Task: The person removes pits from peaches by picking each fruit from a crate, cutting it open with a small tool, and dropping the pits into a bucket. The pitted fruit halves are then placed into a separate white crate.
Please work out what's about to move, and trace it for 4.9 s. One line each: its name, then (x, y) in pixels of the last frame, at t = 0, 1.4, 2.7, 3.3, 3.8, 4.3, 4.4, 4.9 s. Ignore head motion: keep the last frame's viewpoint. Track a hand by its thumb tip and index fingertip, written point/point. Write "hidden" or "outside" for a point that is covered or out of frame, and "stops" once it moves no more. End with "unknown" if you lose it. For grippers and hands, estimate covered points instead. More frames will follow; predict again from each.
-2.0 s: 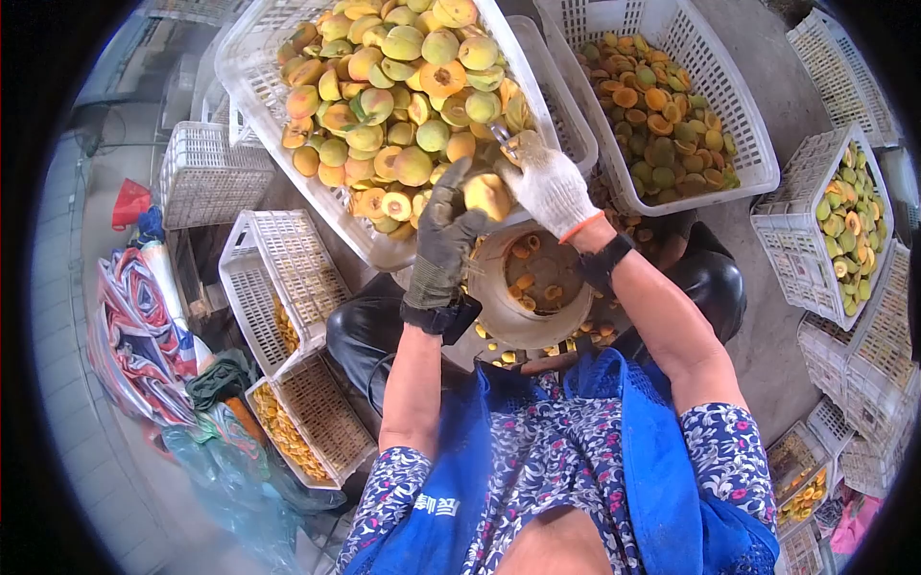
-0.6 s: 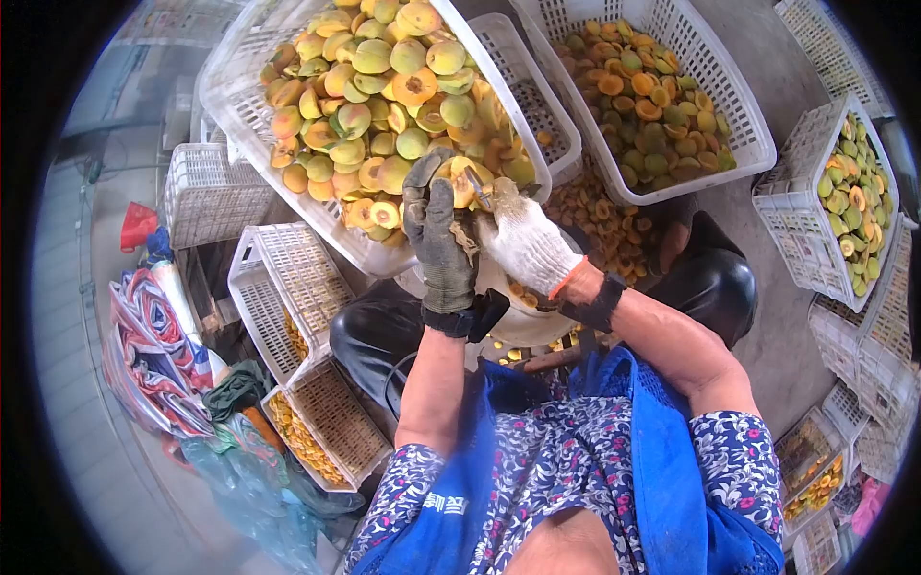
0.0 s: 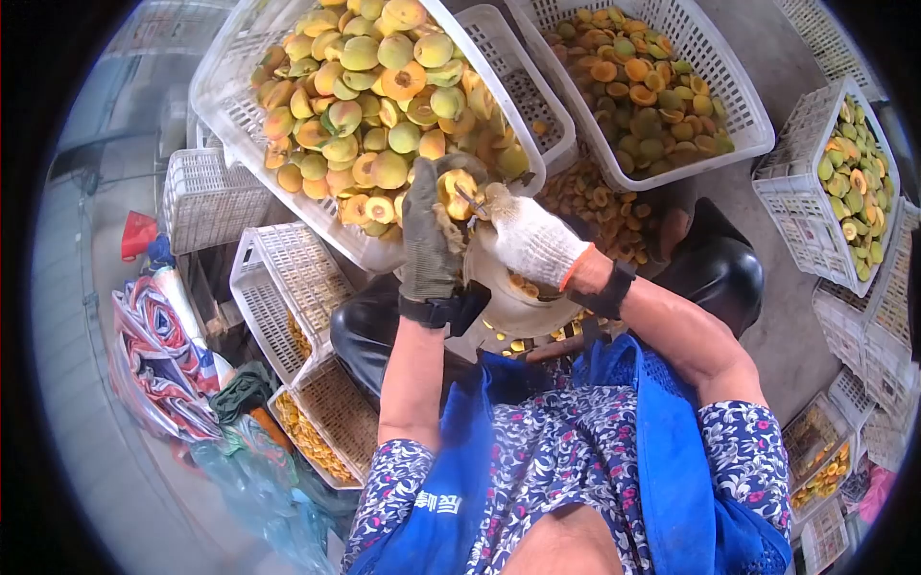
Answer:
small metal pitting tool: (472, 198) (501, 211) (492, 272) (520, 269) (520, 240) (489, 182) (492, 188) (500, 196)
yellow peach half: (458, 193) (481, 207) (480, 258) (466, 80) hidden hidden hidden hidden
yellow peach half: hidden hidden hidden hidden (417, 150) (459, 182) (463, 180) (483, 195)
left hand: (425, 171)/(452, 159) (446, 194)/(475, 180) (463, 220)/(498, 232) (423, 144)/(406, 122) (413, 155)/(406, 132) (442, 193)/(442, 161) (439, 190)/(447, 158) (436, 180)/(486, 172)
right hand: (480, 231)/(484, 216) (511, 229)/(513, 211) (501, 276)/(483, 272) (533, 291)/(534, 285) (534, 256)/(531, 239) (511, 223)/(501, 216) (510, 228)/(502, 218) (519, 218)/(519, 201)

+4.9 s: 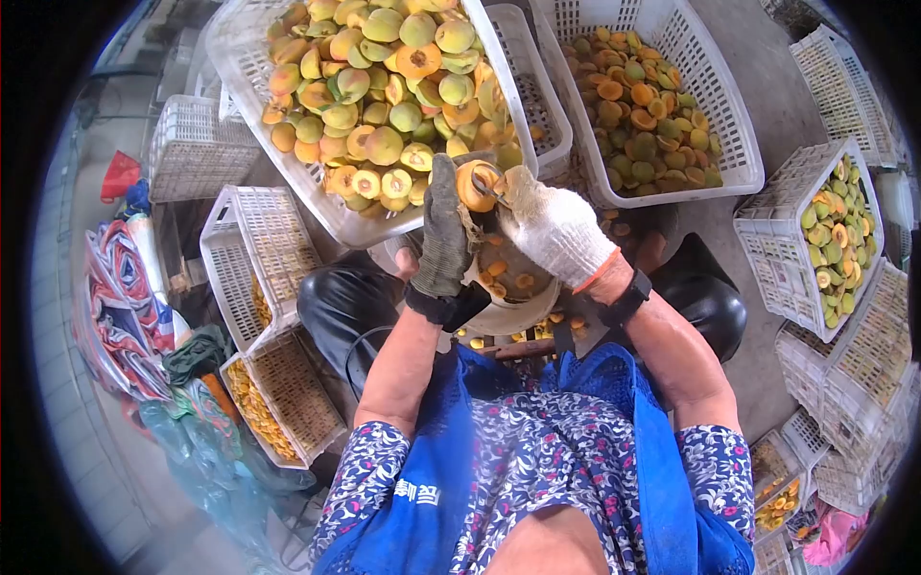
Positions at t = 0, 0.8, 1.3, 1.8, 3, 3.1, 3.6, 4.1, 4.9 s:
small metal pitting tool: (494, 188) (494, 221) (480, 268) (525, 269) (487, 205) (485, 207) (502, 222) (517, 235) (500, 173)
yellow peach half: (478, 184) (479, 211) (465, 249) (615, 112) hidden hidden hidden hidden hidden
yellow peach half: hidden hidden hidden hidden (475, 193) (471, 194) (491, 225) (649, 63) hidden
left hand: (436, 161)/(484, 162) (460, 190)/(480, 180) (424, 205)/(461, 220) (471, 160)/(443, 132) (464, 194)/(472, 164) (463, 190)/(472, 164) (479, 202)/(495, 209) (434, 146)/(437, 121) (478, 170)/(470, 145)
right hand: (509, 212)/(511, 196) (500, 239)/(500, 231) (489, 292)/(488, 295) (533, 289)/(534, 283) (488, 232)/(485, 221) (484, 232)/(480, 220) (513, 274)/(504, 264) (525, 259)/(524, 254) (514, 216)/(508, 202)

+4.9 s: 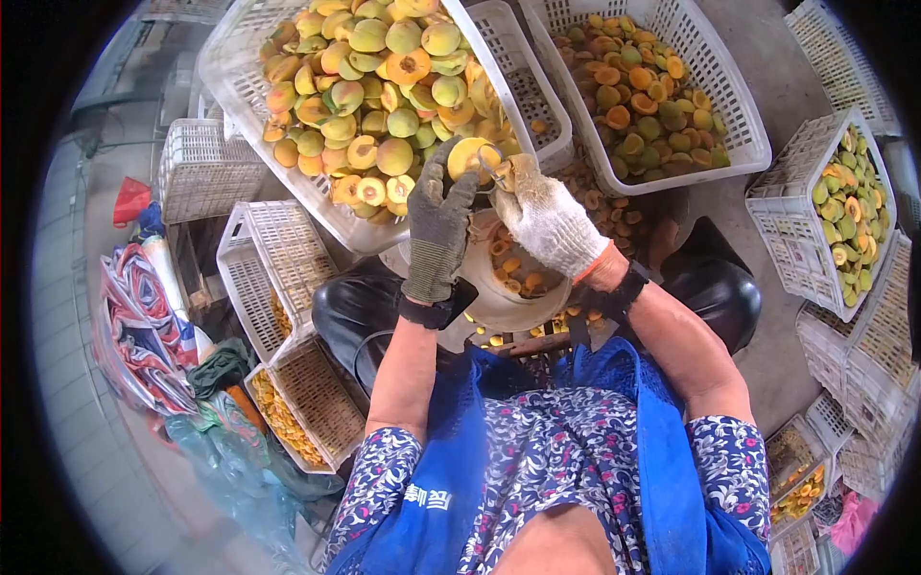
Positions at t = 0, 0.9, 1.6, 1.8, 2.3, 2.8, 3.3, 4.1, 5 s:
small metal pitting tool: (497, 171) (493, 191) (491, 200) (490, 210) (472, 262) (513, 258) (482, 177) (468, 124) (456, 185)
yellow peach half: (472, 161) (480, 175) (481, 183) (479, 199) (468, 244) (533, 65) hidden hidden hidden
yellow peach half: hidden hidden hidden hidden hidden hidden (431, 178) (397, 181) (437, 176)
left hand: (474, 170)/(465, 145) (470, 167)/(480, 154) (460, 176)/(483, 164) (451, 175)/(485, 172) (445, 211)/(483, 227) (448, 169)/(440, 138) (439, 195)/(422, 163) (385, 201)/(391, 156) (401, 166)/(436, 150)
right hand: (515, 212)/(508, 199) (497, 218)/(502, 206) (501, 236)/(498, 220) (494, 234)/(493, 225) (489, 272)/(474, 278) (523, 280)/(525, 279) (480, 213)/(485, 210) (460, 168)/(469, 142) (468, 223)/(467, 216)

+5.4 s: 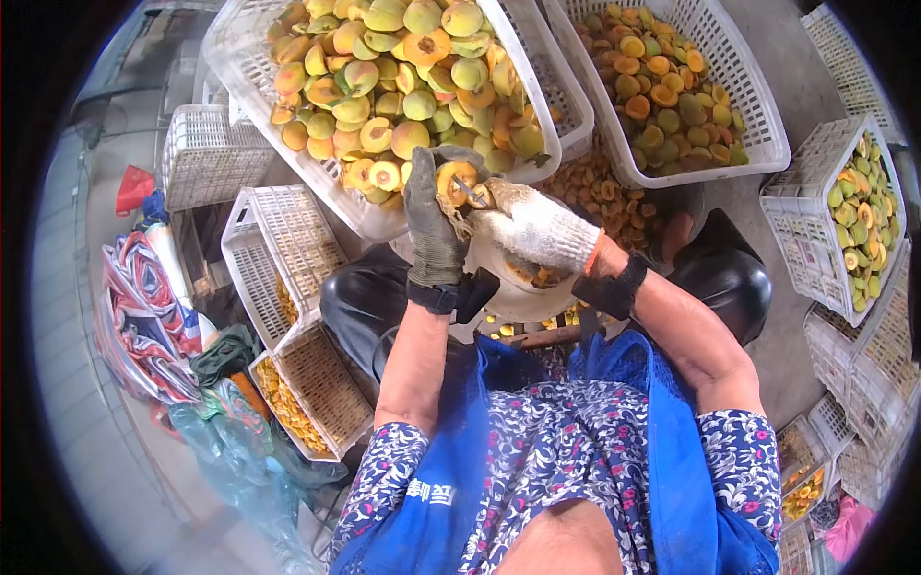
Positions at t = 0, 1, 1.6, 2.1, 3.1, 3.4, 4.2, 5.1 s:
small metal pitting tool: (472, 193) hidden (508, 159) (491, 176) (494, 237) (496, 267) (523, 236) (496, 197)
yellow peach half: (456, 183) (525, 87) hidden hidden hidden hidden hidden hidden
yellow peach half: hidden hidden (459, 163) (467, 173) (479, 227) (480, 258) hidden hidden
yellow peach half: (410, 138) (410, 138) (410, 138) (410, 138) (410, 138) (410, 138) (404, 133) (436, 167)
left hand: (416, 153)/(456, 153) (475, 105)/(477, 101) (449, 163)/(450, 143) (436, 158)/(473, 145) (437, 187)/(483, 200) (443, 207)/(474, 233) (425, 141)/(396, 112) (414, 174)/(421, 138)
right hand: (481, 212)/(477, 204) (543, 275)/(546, 273) (507, 193)/(506, 182) (510, 216)/(503, 204) (506, 254)/(501, 249) (508, 285)/(515, 301) (538, 272)/(539, 264) (503, 222)/(506, 210)

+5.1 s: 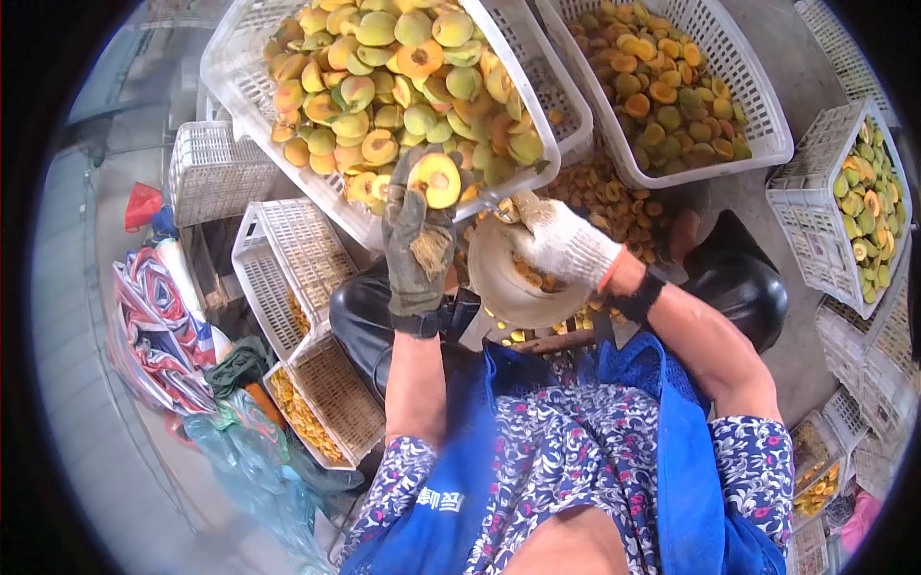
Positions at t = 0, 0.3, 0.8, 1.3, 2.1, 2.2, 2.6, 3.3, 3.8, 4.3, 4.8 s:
small metal pitting tool: (498, 206) (497, 187) (514, 186) (502, 200) (498, 224) (495, 239) (529, 283) (502, 224) (506, 165) (515, 173) (508, 192)
yellow peach half: (435, 180) (465, 177) (490, 175) (479, 191) (481, 216) (484, 230) (436, 228) hidden hidden hidden hidden
yellow peach half: (378, 145) (378, 145) (378, 145) (378, 145) (378, 145) (378, 145) (378, 145) (380, 153) (478, 155) (499, 160) (493, 176)
left hand: (414, 188)/(420, 150) (451, 192)/(450, 149) (481, 193)/(476, 147) (436, 173)/(471, 158) (443, 178)/(486, 185) (454, 185)/(496, 205) (408, 195)/(441, 193) (379, 157)/(370, 145) (473, 167)/(468, 148) (494, 169)/(485, 155) (460, 154)/(493, 155)
right hand: (507, 231)/(510, 218) (511, 228)/(503, 222) (514, 211)/(507, 218) (517, 236)/(517, 226) (510, 249)/(498, 257) (504, 269)/(492, 256) (545, 316)/(540, 300) (513, 244)/(506, 233) (525, 216)/(515, 199) (532, 219)/(533, 212) (526, 233)/(522, 221)

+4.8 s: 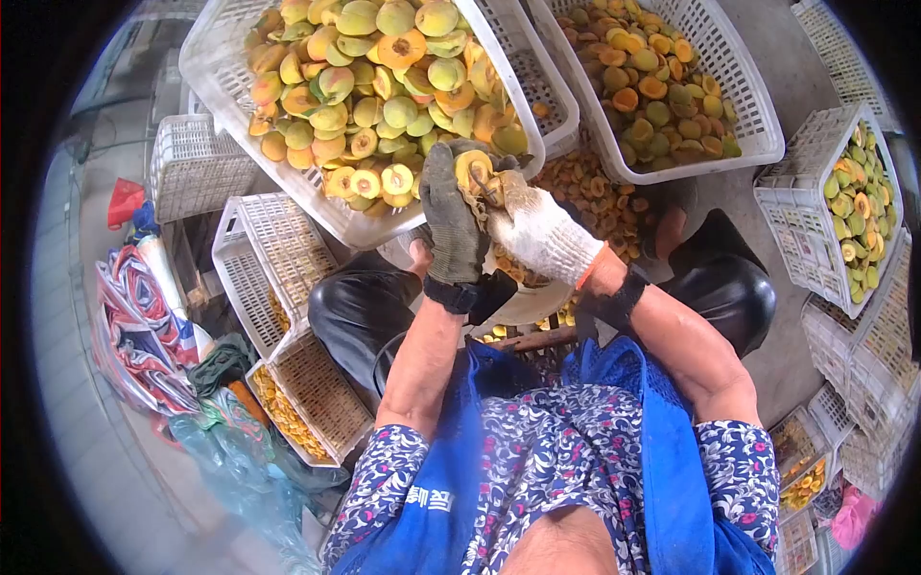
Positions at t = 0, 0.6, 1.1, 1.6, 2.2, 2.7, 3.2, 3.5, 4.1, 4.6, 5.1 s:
small metal pitting tool: (489, 187) (490, 184) (491, 191) (494, 181) (487, 176) (492, 180) (479, 185) (481, 188) (493, 189) (486, 212) (487, 225)
yellow peach half: (473, 171) (477, 174) (480, 179) (476, 176) (459, 169) (472, 168) (462, 169) (466, 171) (473, 180) (464, 210) (465, 227)
left hand: (440, 148)/(474, 149) (437, 161)/(472, 150) (444, 158)/(476, 158) (438, 156)/(480, 147) (431, 172)/(446, 142) (461, 176)/(463, 141) (439, 178)/(448, 145) (440, 177)/(457, 146) (421, 170)/(452, 151) (437, 159)/(476, 172) (446, 170)/(479, 194)
right hand: (508, 230)/(503, 218) (505, 237)/(506, 227) (498, 222)/(498, 209) (503, 213)/(501, 193) (487, 222)/(492, 190) (492, 207)/(488, 194) (499, 222)/(497, 210) (496, 225)/(493, 215) (494, 217)/(497, 221) (489, 247)/(485, 244) (488, 250)/(483, 247)

